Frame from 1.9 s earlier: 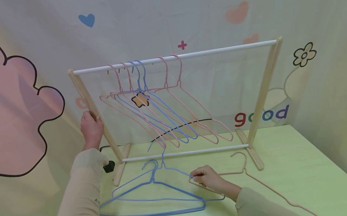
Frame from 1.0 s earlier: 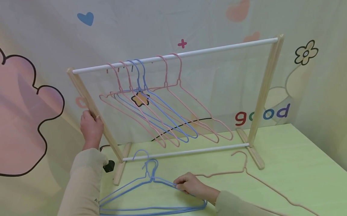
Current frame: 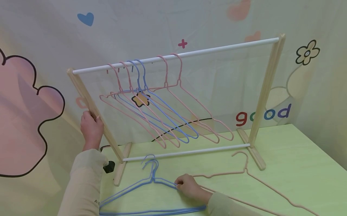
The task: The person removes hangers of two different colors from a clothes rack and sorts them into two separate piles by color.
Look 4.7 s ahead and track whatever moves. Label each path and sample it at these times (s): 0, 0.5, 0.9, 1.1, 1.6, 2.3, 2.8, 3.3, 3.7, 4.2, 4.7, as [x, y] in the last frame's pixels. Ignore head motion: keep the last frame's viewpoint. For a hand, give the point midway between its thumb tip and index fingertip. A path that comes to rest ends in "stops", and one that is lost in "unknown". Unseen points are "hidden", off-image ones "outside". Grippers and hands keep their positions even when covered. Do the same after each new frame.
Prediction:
pink wire hanger: [189, 106] [189, 106] [189, 106] [189, 106] [189, 106] [189, 106] [189, 106] [188, 108] [188, 108] [193, 102] [210, 98]
right hand: [177, 181] [178, 180] [179, 176] [180, 175] [184, 160] [193, 121] [198, 106] [198, 105] [199, 107] [208, 102] [226, 100]

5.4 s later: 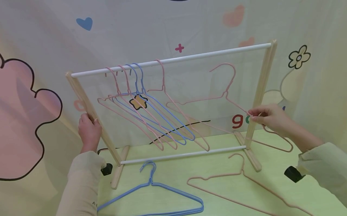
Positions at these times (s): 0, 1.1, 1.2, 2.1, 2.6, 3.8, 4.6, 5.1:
pink wire hanger: [228, 115] [239, 161] [240, 163] [245, 181] [247, 187] stops
right hand: [246, 117] [256, 156] [255, 158] [261, 174] [264, 178] [256, 174] [225, 133] [212, 120]

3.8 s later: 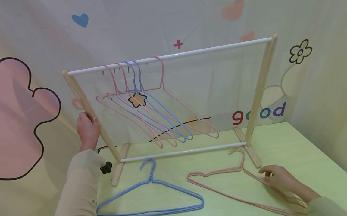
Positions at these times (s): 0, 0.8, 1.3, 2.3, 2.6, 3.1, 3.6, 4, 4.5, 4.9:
pink wire hanger: [173, 108] [173, 108] [173, 108] [173, 108] [173, 109] [176, 104] [191, 99] [203, 101] [219, 115] [227, 130]
right hand: [257, 171] [225, 131] [212, 117] [188, 108] [186, 110] [190, 106] [208, 103] [226, 105] [242, 117] [248, 131]

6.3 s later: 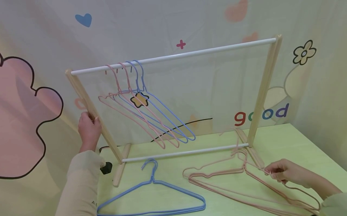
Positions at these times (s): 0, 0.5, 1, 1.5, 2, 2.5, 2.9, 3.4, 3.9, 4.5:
pink wire hanger: [245, 178] [248, 184] [250, 186] stops
blue wire hanger: [157, 110] [157, 110] [157, 110] [157, 110] [157, 110] [157, 110] [157, 110] [157, 110] [157, 111] [157, 103]
right hand: [263, 171] [269, 176] [271, 181] [267, 178] [244, 150] [220, 134] [205, 127] [187, 121] [178, 119] [184, 117]

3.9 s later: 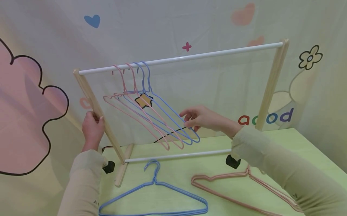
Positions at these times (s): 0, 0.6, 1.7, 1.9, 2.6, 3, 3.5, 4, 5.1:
blue wire hanger: [162, 112] [161, 104] [195, 121] [196, 127] [190, 153] [188, 162] [180, 177] [167, 190] [152, 195]
right hand: [183, 120] [189, 118] [227, 132] [228, 138] [222, 158] [218, 168] [213, 181] [205, 191] [190, 189]

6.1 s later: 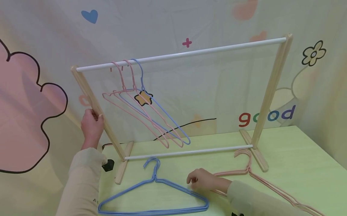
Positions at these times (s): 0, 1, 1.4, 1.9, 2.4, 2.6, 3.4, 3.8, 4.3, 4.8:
blue wire hanger: [153, 112] [153, 112] [153, 112] [153, 112] [154, 112] [153, 109] [170, 108] [178, 116] [185, 126] [188, 140]
right hand: [191, 179] [193, 134] [185, 123] [176, 120] [175, 123] [175, 121] [199, 124] [209, 131] [214, 140] [214, 151]

